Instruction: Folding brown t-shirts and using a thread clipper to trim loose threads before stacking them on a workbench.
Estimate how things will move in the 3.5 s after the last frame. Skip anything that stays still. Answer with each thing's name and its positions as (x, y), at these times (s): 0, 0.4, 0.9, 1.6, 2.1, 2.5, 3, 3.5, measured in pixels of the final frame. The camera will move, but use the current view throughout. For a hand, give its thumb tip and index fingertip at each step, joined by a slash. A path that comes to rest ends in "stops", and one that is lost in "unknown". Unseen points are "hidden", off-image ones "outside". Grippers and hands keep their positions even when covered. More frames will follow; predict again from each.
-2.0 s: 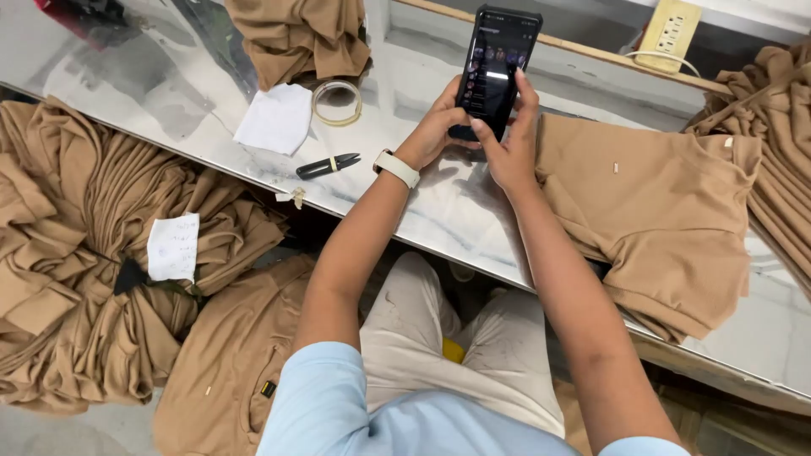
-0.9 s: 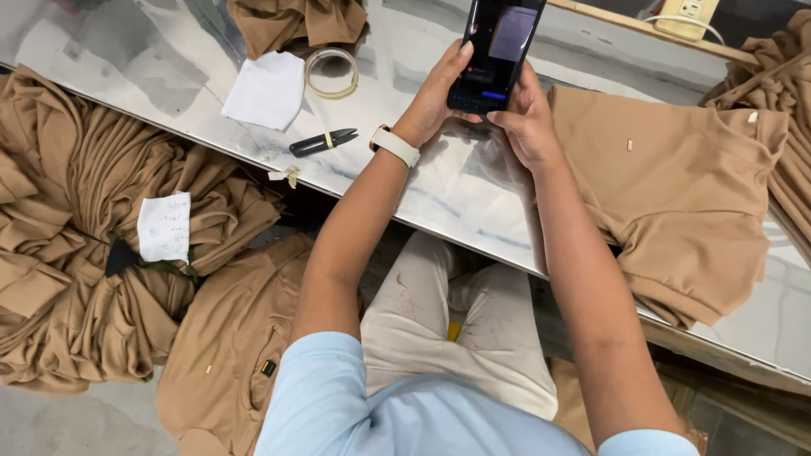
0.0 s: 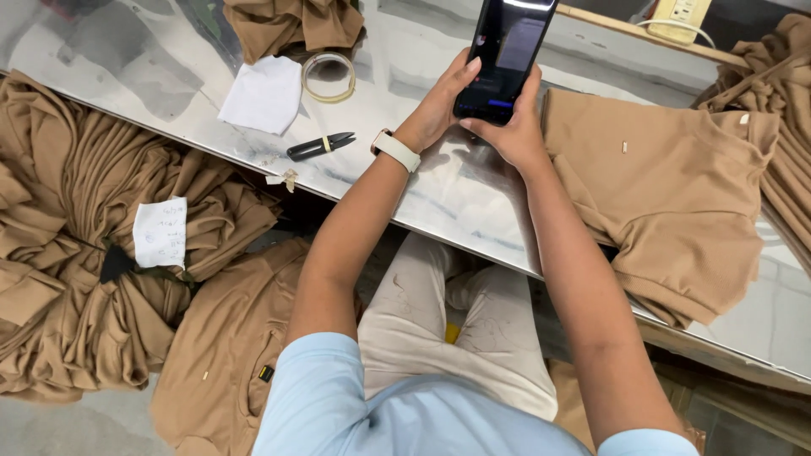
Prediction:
left hand: (481, 59)/(498, 44) (463, 49)/(488, 58) (467, 49)/(493, 56) (474, 56)/(492, 44) (482, 59)/(487, 41) (478, 99)/(492, 50) (480, 52)/(498, 60) (473, 48)/(486, 62)
right hand: (464, 116)/(516, 55) (477, 113)/(501, 52) (497, 105)/(494, 76) (472, 118)/(501, 58) (469, 116)/(509, 59) (463, 114)/(507, 61) (453, 122)/(504, 59) (450, 121)/(503, 58)

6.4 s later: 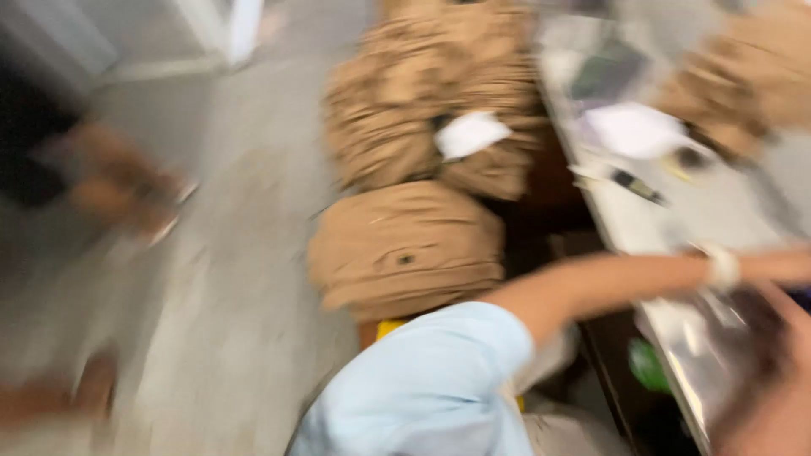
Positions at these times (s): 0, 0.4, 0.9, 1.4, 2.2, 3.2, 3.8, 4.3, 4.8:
right hand: (762, 292)/(802, 276) (767, 298)/outside (794, 299)/outside (806, 293)/outside (805, 294)/outside (805, 291)/outside (802, 291)/outside (803, 291)/outside (804, 287)/outside

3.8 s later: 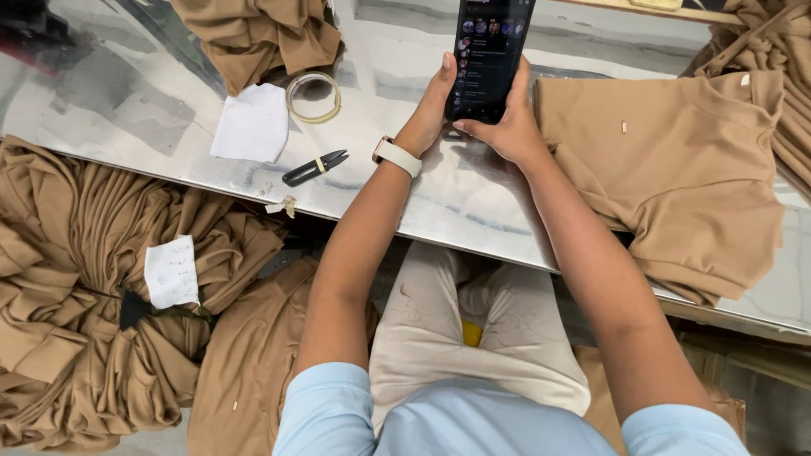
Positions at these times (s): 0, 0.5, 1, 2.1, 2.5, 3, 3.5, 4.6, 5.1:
black smartphone: (488, 54) (488, 54) (476, 51) (375, 48) (382, 50) stops
brown t-shirt: (664, 175) (664, 175) (664, 175) (664, 175) (664, 175) (654, 175) (605, 215) (695, 135) (626, 224)
left hand: (448, 54)/(495, 54) (451, 54)/(495, 60) (468, 78)/(459, 50) (373, 53)/(352, 61) (380, 44)/(359, 29) (610, 114)/(604, 77) (630, 150)/(614, 125) (720, 90)/(726, 10) (588, 275)/(621, 224)
right hand: (456, 120)/(506, 46) (456, 119)/(504, 48) (453, 114)/(498, 45) (421, 213)/(417, 194) (614, 319)/(608, 304) (755, 156)/(789, 158) (664, 206)/(680, 169) unknown

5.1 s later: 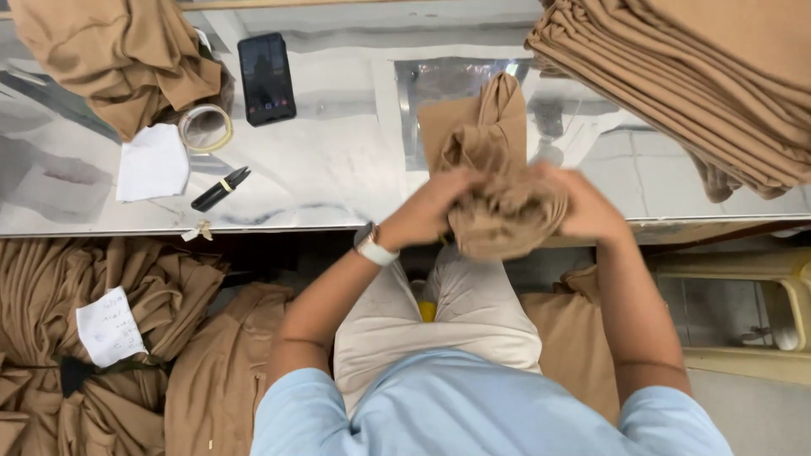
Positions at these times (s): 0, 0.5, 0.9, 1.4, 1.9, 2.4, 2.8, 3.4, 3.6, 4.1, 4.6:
brown t-shirt: (494, 175) (486, 126) (483, 137) (468, 167) (382, 136) outside outside outside outside outside outside
left hand: (482, 227)/(491, 176) (499, 163)/(481, 111) (500, 175)/(482, 117) (422, 216)/(417, 202) (378, 133)/(348, 124) outside outside outside outside outside outside
right hand: (521, 220)/(517, 176) (505, 103)/(526, 85) (482, 102)/(470, 80) (468, 121)/(497, 128) (418, 82)/(411, 92) (415, 78)/(405, 86) (413, 85)/(411, 91) (409, 87)/(406, 93) (409, 91)/(406, 94) stops

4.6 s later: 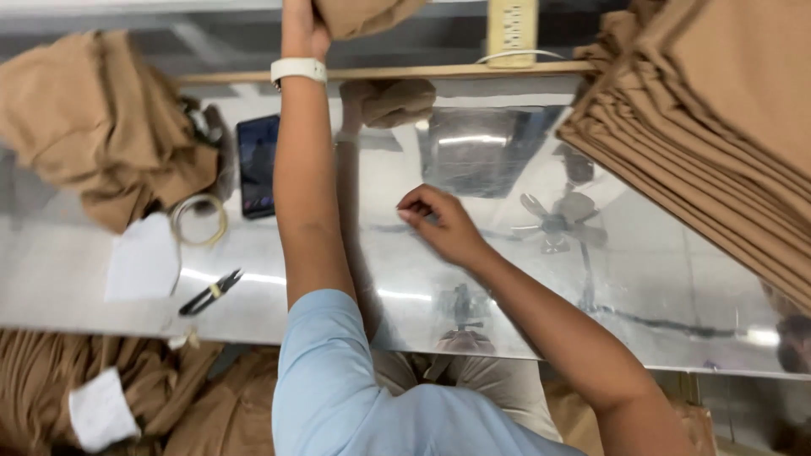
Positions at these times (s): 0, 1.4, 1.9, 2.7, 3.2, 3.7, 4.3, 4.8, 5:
brown t-shirt: (228, 412) (228, 412) (228, 412) (260, 428) (266, 430) (486, 263) (493, 239) (480, 313) (514, 189)
right hand: (399, 214)/(398, 208) (407, 211)/(403, 207) (413, 220)/(408, 216) outside outside (699, 218)/(727, 199) (625, 344)/(651, 356) unknown

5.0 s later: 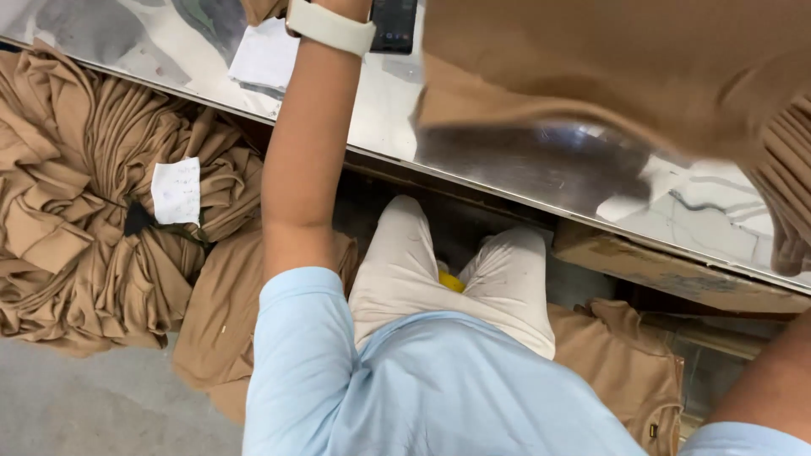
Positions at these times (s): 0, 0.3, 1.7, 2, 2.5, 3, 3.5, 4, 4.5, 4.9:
brown t-shirt: (608, 70) (651, 36) (562, 119) (563, 118) (555, 114) (553, 129) (560, 127) (560, 118) stops
black thread clipper: (320, 103) (320, 103) (320, 103) (320, 103) (320, 103) (323, 98) (511, 39) (520, 58) (527, 62) (494, 35)
left hand: (410, 22)/outside (418, 11)/outside (535, 48)/(543, 36) (531, 30)/(528, 40) (530, 29)/(524, 36) (328, 111)/(311, 97) (515, 51)/(507, 32) (522, 67)/(505, 60) (534, 66)/(517, 61) (502, 49)/(491, 38)

